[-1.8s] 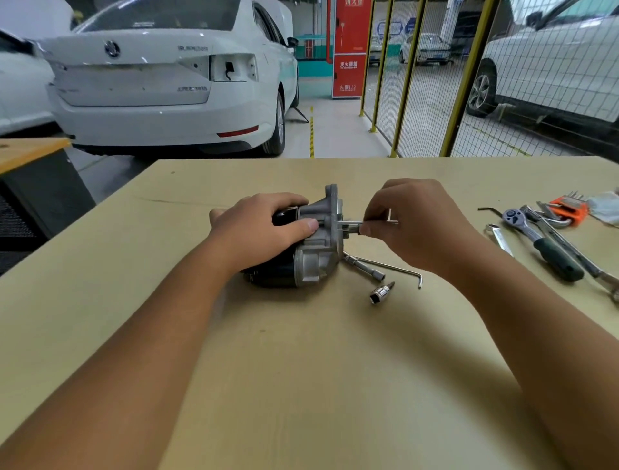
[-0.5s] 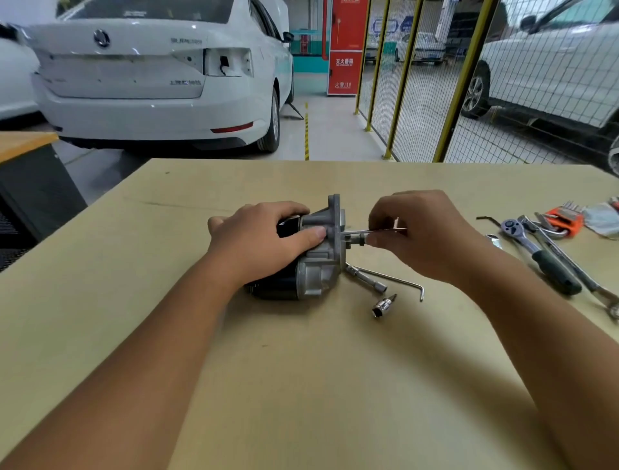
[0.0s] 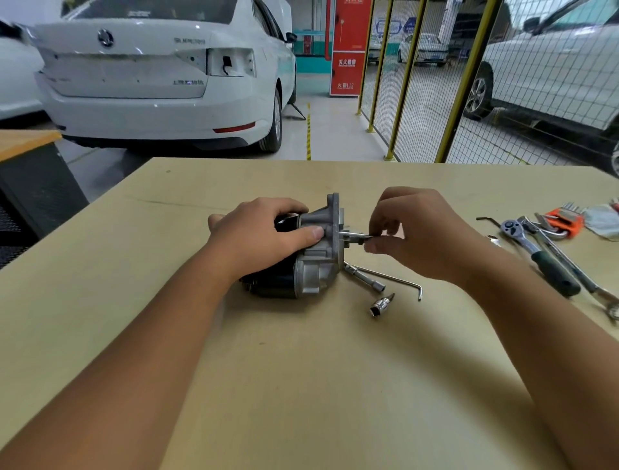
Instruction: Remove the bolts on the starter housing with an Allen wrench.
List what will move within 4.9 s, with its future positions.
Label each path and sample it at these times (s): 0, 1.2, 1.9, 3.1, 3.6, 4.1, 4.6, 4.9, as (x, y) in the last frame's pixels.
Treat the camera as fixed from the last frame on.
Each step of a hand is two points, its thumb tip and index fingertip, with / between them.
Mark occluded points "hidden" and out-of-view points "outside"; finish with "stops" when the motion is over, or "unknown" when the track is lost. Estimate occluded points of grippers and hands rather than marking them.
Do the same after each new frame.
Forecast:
left hand: (322, 221)/(308, 207) (319, 221)/(309, 204) (313, 212)/(311, 202) (317, 218)/(309, 201) (317, 216)/(310, 203) (319, 221)/(309, 204) (318, 223)/(308, 205) (313, 213)/(308, 205)
right hand: (364, 242)/(371, 237) (367, 240)/(379, 238) (368, 226)/(367, 236) (371, 226)/(367, 230) (360, 230)/(363, 231) (355, 234)/(367, 228) (359, 237)/(367, 234) (360, 230)/(359, 237)

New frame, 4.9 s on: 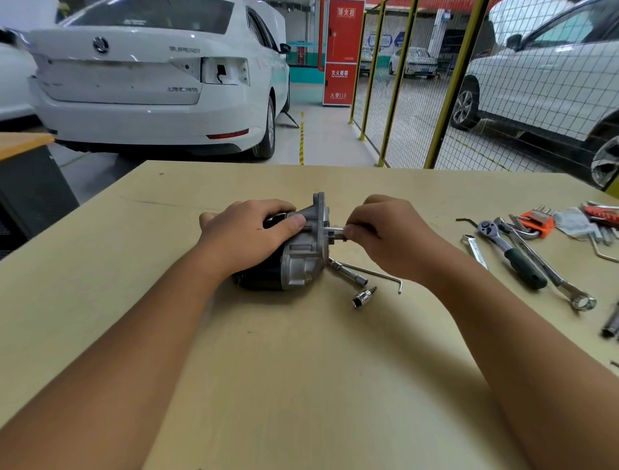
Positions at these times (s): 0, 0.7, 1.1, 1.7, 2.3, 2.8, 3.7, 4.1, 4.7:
right hand: (344, 227)/(343, 234) (349, 225)/(350, 230) (350, 222)/(349, 231) (352, 222)/(352, 228) (344, 223)/(345, 230) (340, 225)/(344, 227) (347, 224)/(352, 231) (345, 227)/(355, 228) (344, 233)/(350, 233)

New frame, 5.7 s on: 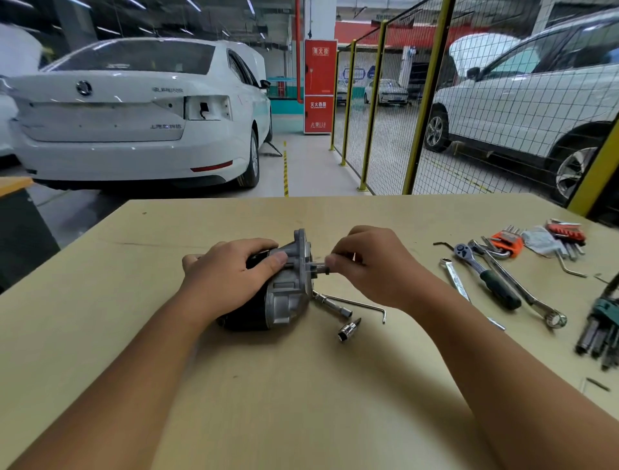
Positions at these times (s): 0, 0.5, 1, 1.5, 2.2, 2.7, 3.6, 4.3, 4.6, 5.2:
black and silver starter motor: (267, 289) (268, 288) (267, 288) (269, 287) (255, 280) (251, 282) (251, 284) (251, 284) (253, 282) (230, 265)
silver Allen wrench: (336, 262) (340, 261) (319, 255) (373, 220) (351, 275) (335, 264) (315, 291) (313, 294) (316, 285) (313, 262)
long thin dark bolt: hidden hidden (312, 262) (350, 238) (333, 287) (329, 297) stops
left hand: (281, 247)/(277, 238) (284, 251)/(277, 240) (289, 249)/(274, 248) (306, 266)/(281, 231) (280, 317)/(282, 233) (279, 300)/(285, 234) (281, 297)/(286, 233) (272, 331)/(282, 235) (262, 330)/(278, 246) (257, 236)/(236, 222)
right hand: (324, 258)/(327, 263) (333, 269)/(346, 263) (307, 261)/(309, 258) (362, 225)/(366, 236) (334, 297)/(339, 293) (332, 263)/(329, 267) (313, 290)/(314, 296) (310, 294)/(312, 300) (310, 283)/(312, 287) (308, 260)/(310, 267)

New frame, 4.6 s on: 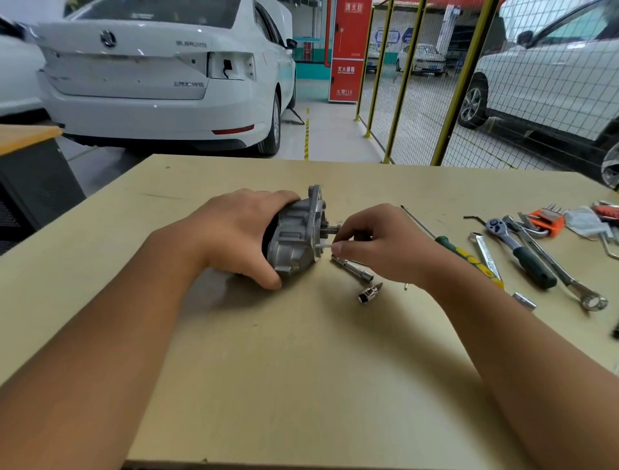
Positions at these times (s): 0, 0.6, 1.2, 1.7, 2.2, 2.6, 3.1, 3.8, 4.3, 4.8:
black and silver starter motor: (275, 237) (252, 219) (262, 232) (264, 233) (263, 234) (269, 238) (268, 235) (257, 232) stops
silver Allen wrench: (339, 245) (337, 221) (329, 238) (327, 243) (327, 241) (346, 241) (359, 238) (345, 235) stops
left hand: (282, 284)/(302, 204) (281, 190)/(260, 176) (294, 240)/(282, 189) (299, 239)/(286, 183) (299, 241)/(288, 181) (320, 237)/(319, 227) (321, 241)/(321, 244) (311, 232)/(314, 235) stops
right hand: (333, 243)/(334, 247) (333, 219)/(334, 226) (326, 236)/(327, 240) (325, 244)/(339, 256) (320, 241)/(333, 248) (324, 241)/(338, 232) (368, 264)/(364, 262) (368, 247)/(361, 246) (364, 254)/(365, 251) (370, 244)/(371, 238)

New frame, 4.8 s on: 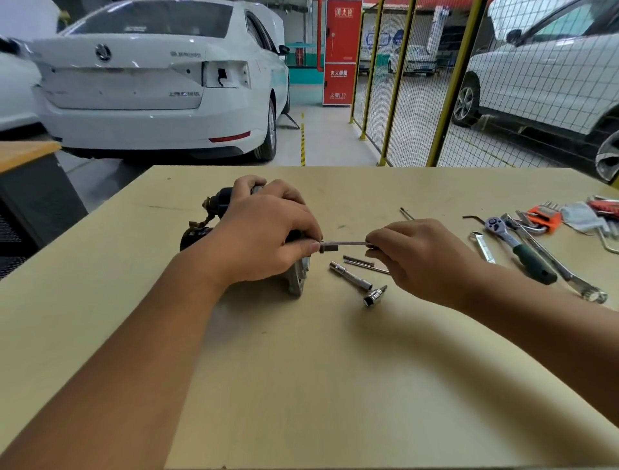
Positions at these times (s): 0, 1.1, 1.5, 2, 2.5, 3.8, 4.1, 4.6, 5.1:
silver Allen wrench: (348, 243) (344, 240) (337, 242) (333, 243) (331, 243) (331, 244) (325, 248) (329, 238) (335, 237)
left hand: (316, 242)/(318, 243) (317, 242)/(316, 242) (296, 281)/(298, 184) (293, 280)/(303, 199) (352, 304)/(335, 302) (261, 272)/(252, 178) (276, 253)/(257, 178) (286, 237)/(257, 175) (291, 238)/(262, 175)
right hand: (374, 248)/(374, 242) (366, 220)/(362, 242) (357, 239)/(361, 243) (353, 244)/(366, 241) (355, 220)/(350, 258) (370, 242)/(350, 238) (344, 247)/(348, 259) (339, 237)/(342, 240) (340, 235)/(349, 235)

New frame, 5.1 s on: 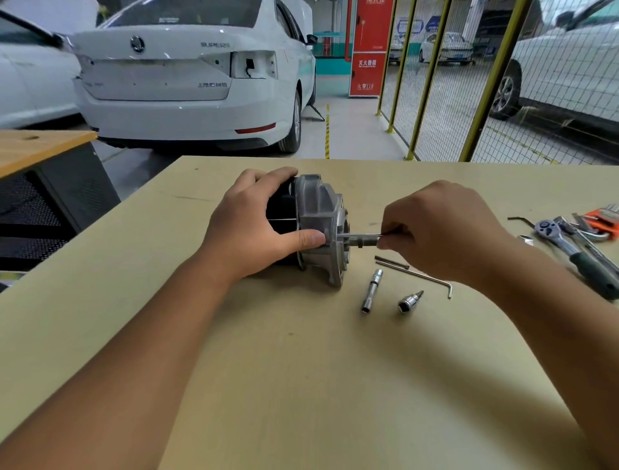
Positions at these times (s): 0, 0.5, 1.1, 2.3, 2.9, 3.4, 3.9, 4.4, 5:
black and silver starter motor: (295, 228) (300, 230) (301, 230) (300, 229) (298, 230) (299, 230) (302, 233) (305, 234) (310, 235)
silver Allen wrench: (369, 235) (381, 237) (390, 226) (392, 232) (380, 235) (380, 230) (385, 236) (382, 239) (387, 237)
right hand: (375, 233)/(385, 233) (393, 211)/(379, 225) (414, 188)/(397, 218) (435, 212)/(423, 236) (400, 231)/(416, 244) (402, 226)/(406, 236) (392, 238)/(392, 238) (387, 233)/(390, 241) (384, 239)/(387, 242)

